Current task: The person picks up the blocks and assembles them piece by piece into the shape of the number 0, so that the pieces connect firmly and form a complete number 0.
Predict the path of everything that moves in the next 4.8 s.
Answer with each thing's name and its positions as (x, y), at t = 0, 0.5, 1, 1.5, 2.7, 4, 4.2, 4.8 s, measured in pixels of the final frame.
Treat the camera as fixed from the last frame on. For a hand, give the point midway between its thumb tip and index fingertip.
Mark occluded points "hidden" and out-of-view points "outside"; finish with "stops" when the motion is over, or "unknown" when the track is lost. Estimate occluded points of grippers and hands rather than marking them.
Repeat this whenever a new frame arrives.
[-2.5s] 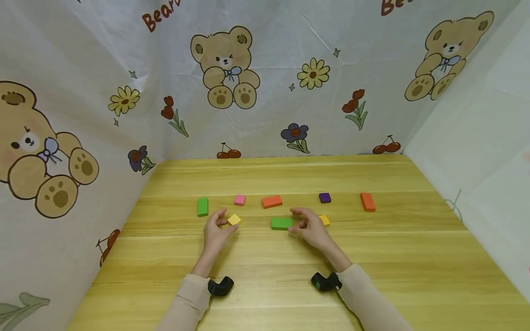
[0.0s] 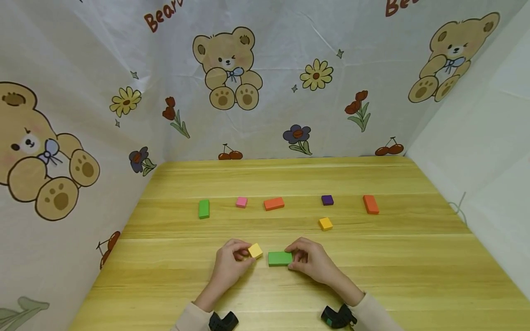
right hand: (290, 261) (290, 262) (289, 262) (289, 262) (296, 253) (332, 224) stops

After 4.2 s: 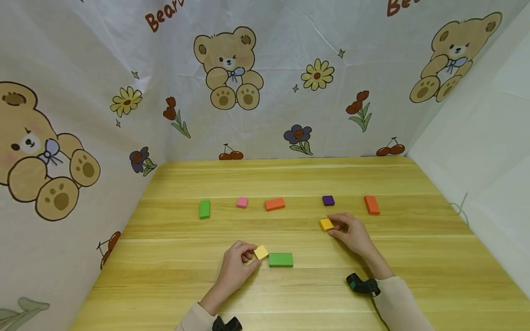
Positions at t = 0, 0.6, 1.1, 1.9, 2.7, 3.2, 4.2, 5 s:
golden yellow square block: (326, 224) (327, 224) (325, 228) (309, 247) (302, 255) stops
right hand: (333, 225) (335, 226) (333, 230) (316, 249) (308, 257) (306, 255) stops

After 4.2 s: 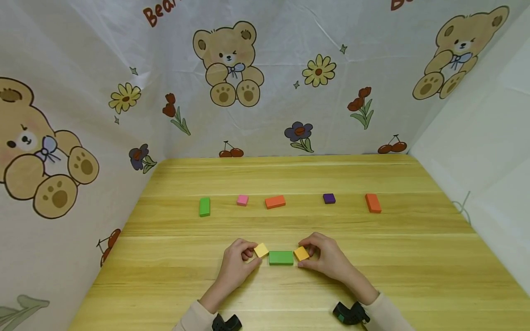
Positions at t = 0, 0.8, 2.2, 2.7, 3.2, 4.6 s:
right hand: (302, 257) (303, 254) (304, 251) (345, 215) (380, 196) (375, 205)

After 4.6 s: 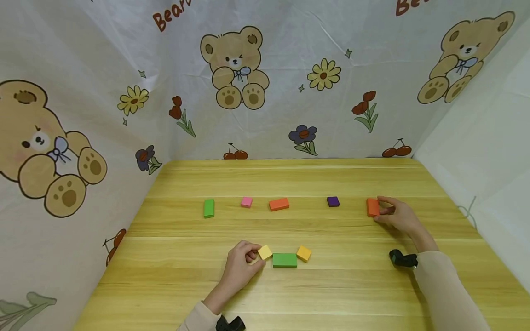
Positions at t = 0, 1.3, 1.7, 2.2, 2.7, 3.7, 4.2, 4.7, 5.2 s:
red-orange rectangular block: (373, 207) (370, 208) (362, 207) (342, 210) (324, 219) (306, 233) stops
right hand: (380, 208) (377, 209) (368, 209) (349, 212) (331, 221) (312, 235) stops

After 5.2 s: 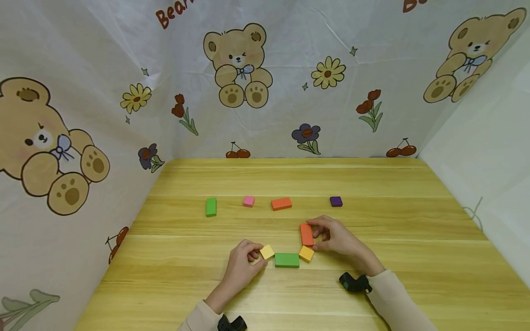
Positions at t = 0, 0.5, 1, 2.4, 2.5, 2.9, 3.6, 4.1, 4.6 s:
left hand: (269, 257) (269, 257) (269, 257) (251, 236) (244, 230) (209, 204) (212, 207) (211, 208) (217, 209)

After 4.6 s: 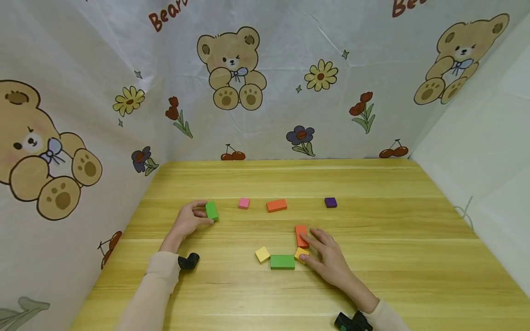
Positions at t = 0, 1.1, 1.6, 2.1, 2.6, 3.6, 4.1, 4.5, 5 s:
green rectangular block: (212, 211) (256, 227) (260, 234) stops
left hand: (212, 211) (257, 228) (262, 235) (262, 236) (261, 237) (262, 238) (264, 242) stops

